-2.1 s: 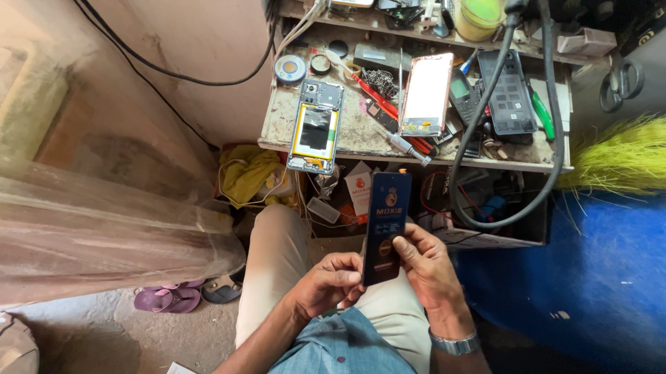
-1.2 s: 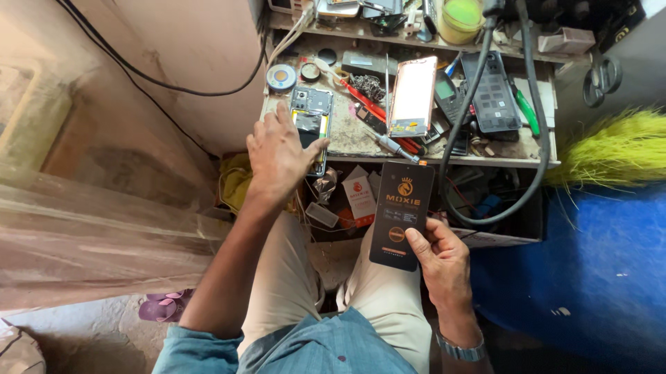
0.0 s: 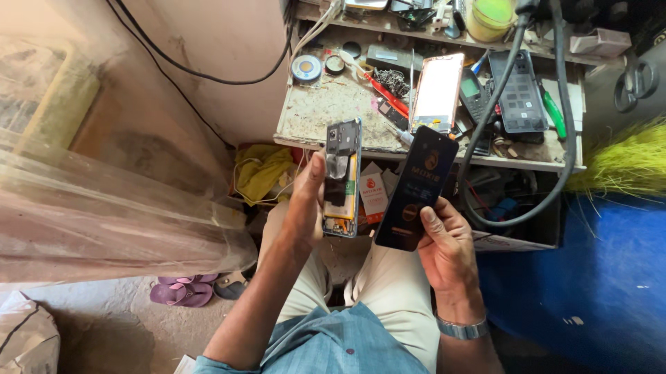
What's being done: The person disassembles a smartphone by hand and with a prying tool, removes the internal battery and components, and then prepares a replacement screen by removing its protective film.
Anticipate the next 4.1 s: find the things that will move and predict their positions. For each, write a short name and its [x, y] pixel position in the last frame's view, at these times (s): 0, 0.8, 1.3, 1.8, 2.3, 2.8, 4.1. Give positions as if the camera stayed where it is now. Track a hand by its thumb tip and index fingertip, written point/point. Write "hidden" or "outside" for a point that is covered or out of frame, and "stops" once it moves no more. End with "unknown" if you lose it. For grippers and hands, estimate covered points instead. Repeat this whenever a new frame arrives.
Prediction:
black Moxie replacement screen: [417, 189] [364, 194] [352, 202] [345, 207] [337, 213] [323, 202] hidden
opened smartphone body with exposed battery: [342, 178] [325, 191] [322, 198] [324, 206] [314, 214] [318, 200] [333, 185]
left hand: [317, 161]/[344, 147] [314, 182]/[366, 177] [317, 198]/[378, 167] [315, 208]/[373, 163] [305, 213]/[373, 171] [284, 196]/[359, 162] [313, 186]/[301, 158]
right hand: [428, 211]/[421, 198] [378, 217]/[370, 199] [369, 222]/[362, 204] [346, 223]/[366, 199] [334, 243]/[358, 208] [324, 267]/[330, 238] [358, 239]/[355, 222]

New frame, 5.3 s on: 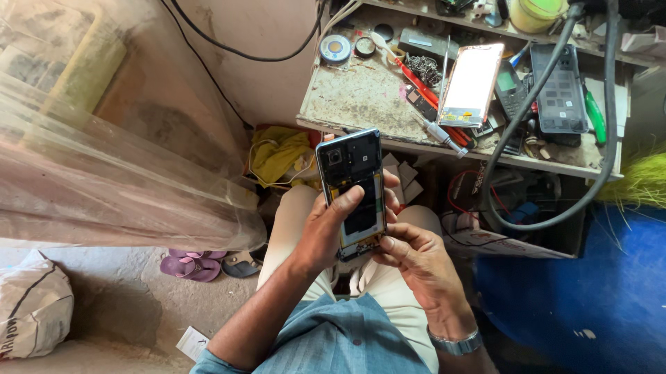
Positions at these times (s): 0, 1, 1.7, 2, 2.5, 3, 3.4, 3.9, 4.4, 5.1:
opened smartphone body with exposed battery: [354, 195] [353, 197] [365, 224] [379, 226] [378, 222] stops
left hand: [356, 189]/[389, 179] [357, 191]/[386, 183] [343, 227]/[386, 187] [385, 241]/[382, 189] [391, 246]/[365, 183] [392, 246]/[356, 180] [393, 242]/[347, 177] [393, 243]/[347, 177] [393, 239]/[351, 179] [392, 243]/[357, 185]
right hand: [388, 239]/[379, 231] [386, 240]/[378, 233] [389, 256]/[374, 251] [384, 256]/[368, 256] [400, 233]/[392, 226] [401, 234]/[393, 227] [404, 230]/[393, 224] [404, 230]/[393, 223] [407, 230]/[390, 228] [404, 229]/[393, 218]

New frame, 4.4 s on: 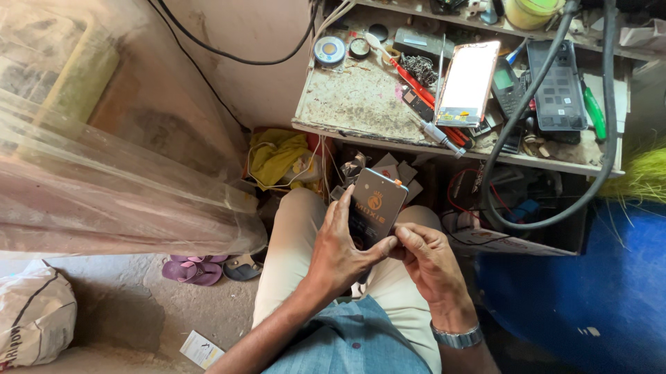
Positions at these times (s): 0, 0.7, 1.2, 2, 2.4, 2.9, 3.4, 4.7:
black Moxie replacement screen: [373, 218] [373, 221] [373, 221] [373, 221] [367, 234] [347, 254] [345, 255] [341, 260]
left hand: [391, 242]/[348, 183] [390, 247]/[353, 188] [388, 246]/[353, 186] [389, 246]/[355, 188] [348, 214]/[357, 201] [316, 215]/[360, 204] [313, 220]/[359, 207] [323, 228]/[349, 199]
right hand: [405, 232]/[389, 230] [402, 231]/[391, 219] [400, 235]/[390, 220] [400, 236]/[388, 220] [384, 246]/[375, 225] [369, 271]/[373, 252] [367, 273]/[371, 252] [366, 271]/[366, 248]

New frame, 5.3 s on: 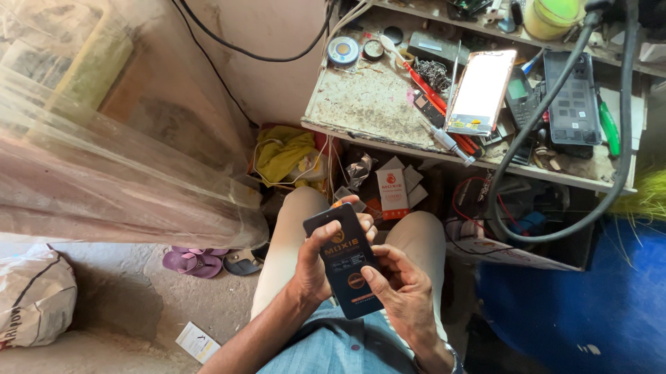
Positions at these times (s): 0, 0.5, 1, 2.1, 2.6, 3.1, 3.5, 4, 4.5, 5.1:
black Moxie replacement screen: [346, 261] [346, 261] [345, 259] [346, 260] [351, 257] [354, 256] [361, 250] [360, 240] hidden hidden
opened smartphone body with exposed battery: hidden hidden hidden hidden hidden hidden hidden hidden [347, 229] [326, 236]
left hand: [332, 227]/[354, 199] [335, 226]/[355, 199] [334, 226]/[355, 199] [334, 226]/[354, 198] [330, 216]/[361, 199] [330, 210]/[363, 199] [342, 215]/[364, 205] [344, 225]/[359, 213] [364, 237]/[355, 211] [313, 233]/[352, 199]
right hand: [368, 272]/[368, 251] [368, 272]/[369, 250] [366, 271]/[367, 250] [366, 270]/[367, 249] [372, 270]/[375, 248] [374, 266]/[378, 243] [381, 262]/[386, 235] [392, 260]/[382, 241] [349, 285]/[356, 260] [452, 157]/[468, 147]

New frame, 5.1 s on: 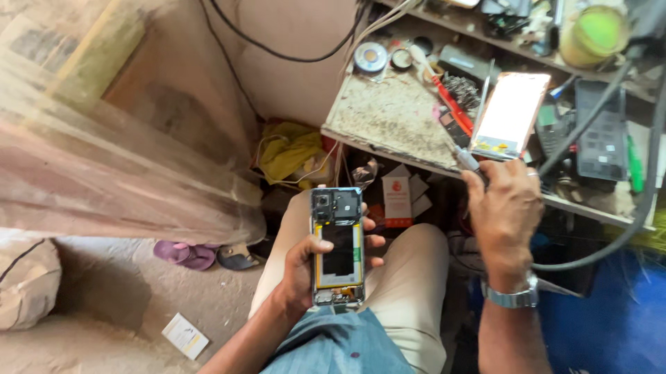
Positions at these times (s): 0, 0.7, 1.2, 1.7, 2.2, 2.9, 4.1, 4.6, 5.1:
opened smartphone body with exposed battery: [337, 246] [336, 244] [339, 251] [343, 257] [344, 254] [368, 167] [356, 142] [337, 169] [335, 173]
silver precision screwdriver: [469, 162] [487, 186] [397, 241] [392, 246] [377, 236] [414, 153] [431, 113] [431, 102] [432, 92]
left hand: [325, 244]/[364, 210] [329, 239]/[367, 220] [330, 245]/[370, 226] [346, 263]/[371, 234] [344, 255]/[363, 244] [371, 159]/[393, 160] [356, 133]/[389, 120] [325, 161]/[372, 144] [325, 169]/[366, 145]
right hand: [466, 175]/[483, 166] [503, 195]/[498, 179] [395, 251]/[402, 232] [386, 253]/[396, 238] [380, 243]/[385, 233] [415, 148]/[416, 130] [417, 124]/[422, 110] [409, 106]/[413, 108] [429, 101]/[437, 89]

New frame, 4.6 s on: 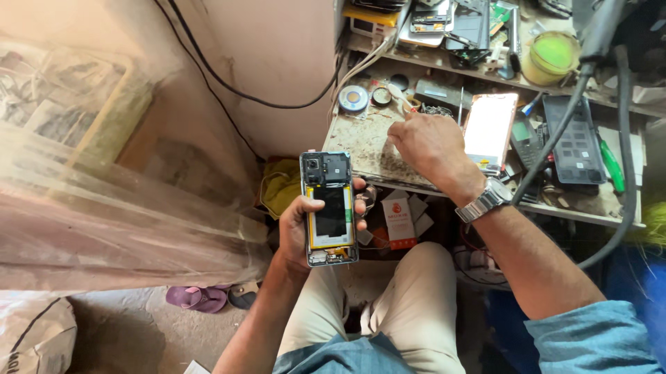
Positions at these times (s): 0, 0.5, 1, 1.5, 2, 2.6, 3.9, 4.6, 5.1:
opened smartphone body with exposed battery: [329, 209] [328, 212] [340, 219] [340, 223] [340, 221] [340, 223] [327, 226] [331, 236] [338, 243]
silver precision screwdriver: [410, 137] [410, 127] [373, 196] [372, 199] [371, 203] [371, 205] hidden [394, 202] [395, 210]
left hand: [317, 203]/[359, 182] [318, 210]/[354, 184] [331, 217]/[356, 204] [342, 225]/[358, 211] [340, 219]/[357, 207] [341, 221]/[359, 216] [320, 224]/[353, 199] [320, 236]/[357, 206] [328, 244]/[364, 216]
right hand: [392, 141]/[396, 141] [409, 135]/[415, 123] [360, 204]/[354, 187] [351, 210]/[367, 210] [360, 213]/[355, 189] [359, 220]/[355, 187] [391, 144]/[395, 138] [381, 212]/[377, 193] [381, 215]/[381, 197]

